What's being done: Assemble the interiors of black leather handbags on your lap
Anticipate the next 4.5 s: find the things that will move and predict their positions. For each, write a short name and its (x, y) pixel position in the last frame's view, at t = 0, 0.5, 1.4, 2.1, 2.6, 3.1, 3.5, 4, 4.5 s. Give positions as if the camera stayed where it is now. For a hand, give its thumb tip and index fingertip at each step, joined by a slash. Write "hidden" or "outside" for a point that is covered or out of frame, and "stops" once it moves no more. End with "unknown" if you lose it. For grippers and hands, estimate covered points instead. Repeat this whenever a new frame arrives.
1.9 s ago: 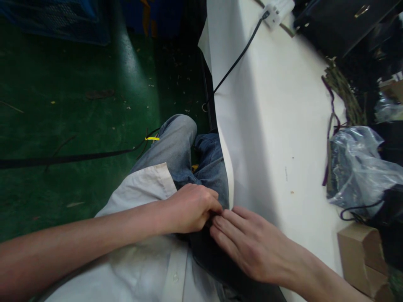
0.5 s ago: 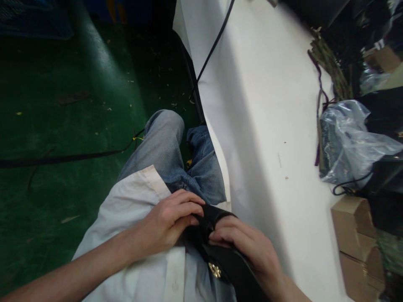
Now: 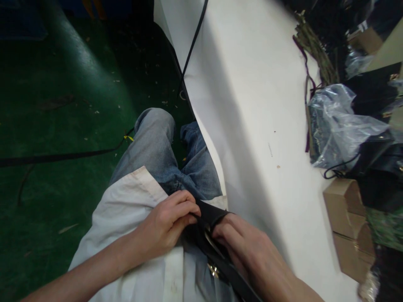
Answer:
black leather handbag with gold clasp: (217, 250) (229, 258) (239, 262) (239, 258) (235, 256) (232, 253) (236, 255) (236, 260) (241, 259)
left hand: (193, 214)/(201, 219) (203, 215)/(212, 216) (211, 217)/(227, 220) (210, 223)/(230, 227) (213, 229)/(230, 229) (207, 227)/(228, 233) (212, 232)/(230, 239) (206, 233)/(228, 240) (207, 214)/(221, 222)
right hand: (222, 236)/(214, 240) (219, 242)/(216, 241) (227, 231)/(228, 229) (239, 239)/(231, 237) (239, 240)/(231, 239) (234, 247)/(226, 245) (239, 247)/(232, 246) (240, 235)/(234, 239) (240, 243)/(229, 241)

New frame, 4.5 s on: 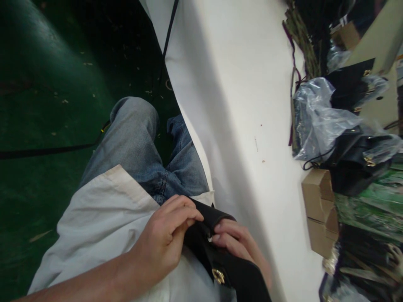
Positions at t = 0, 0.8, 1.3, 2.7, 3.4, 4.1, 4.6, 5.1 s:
left hand: (190, 215)/(204, 223) (199, 213)/(210, 221) (201, 217)/(211, 229) (195, 231)/(212, 238) (213, 229)/(216, 230) (211, 243)/(221, 247) (210, 259)/(218, 243) (215, 276)/(221, 252)
right hand: (223, 243)/(212, 241) (216, 225)/(215, 225) (225, 233)/(217, 236) (224, 236)/(216, 244) (222, 232)/(211, 234) (223, 233)/(216, 236) (221, 242)/(217, 243) (219, 241)/(216, 241)

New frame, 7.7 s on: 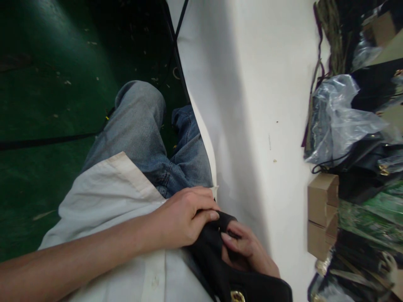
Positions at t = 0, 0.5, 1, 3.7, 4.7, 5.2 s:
black leather handbag with gold clasp: (225, 268) (229, 270) (229, 274) (193, 277) (197, 248) (197, 239)
left hand: (217, 212)/(220, 225) (214, 212)/(218, 224) (213, 216)/(217, 230) (223, 278)/(193, 259) (186, 228)/(188, 231) (181, 241)/(179, 244)

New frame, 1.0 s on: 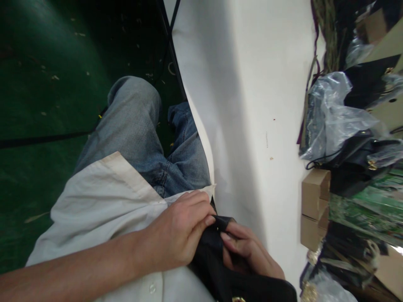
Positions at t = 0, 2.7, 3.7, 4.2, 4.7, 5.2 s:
black leather handbag with gold clasp: (228, 272) (193, 277) (197, 247) (196, 238) stops
left hand: (212, 215)/(215, 229) (223, 277)/(193, 260) (185, 227)/(186, 231) (180, 240)/(178, 244) (181, 241)/(177, 245) (177, 247)/(173, 247)

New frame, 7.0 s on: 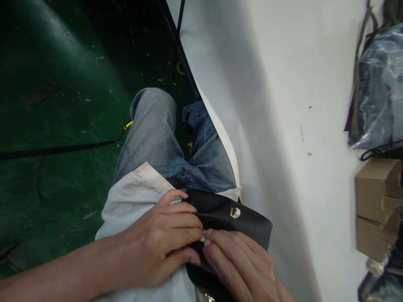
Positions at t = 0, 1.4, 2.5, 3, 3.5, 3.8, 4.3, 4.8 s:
black leather handbag with gold clasp: (228, 246) (228, 248) (223, 251) (219, 248) (224, 252) (228, 255) (223, 259) (227, 263)
left hand: (201, 249)/(209, 247) (211, 245)/(205, 243) (191, 223)/(191, 221) (177, 223)/(170, 221) (182, 235)/(177, 253) (170, 239)/(166, 251) (168, 232)/(163, 251) (178, 233)/(172, 254)
right hand: (217, 262)/(203, 248) (217, 250)/(211, 237) (219, 243)/(214, 238) (209, 240)/(196, 212) (204, 243)/(191, 232) (204, 249)/(194, 232) (199, 243)/(191, 236) (200, 241)/(198, 235)

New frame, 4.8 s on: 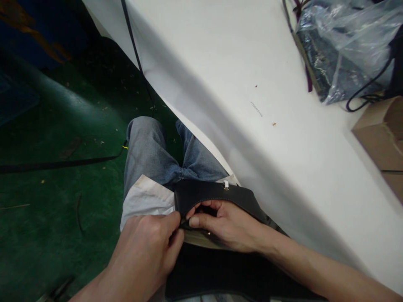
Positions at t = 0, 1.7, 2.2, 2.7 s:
left hand: (173, 224)/(172, 243) (175, 205)/(180, 202) (174, 214)/(182, 206) (171, 214)/(180, 208)
right hand: (188, 224)/(187, 221) (184, 194)/(179, 193) unknown

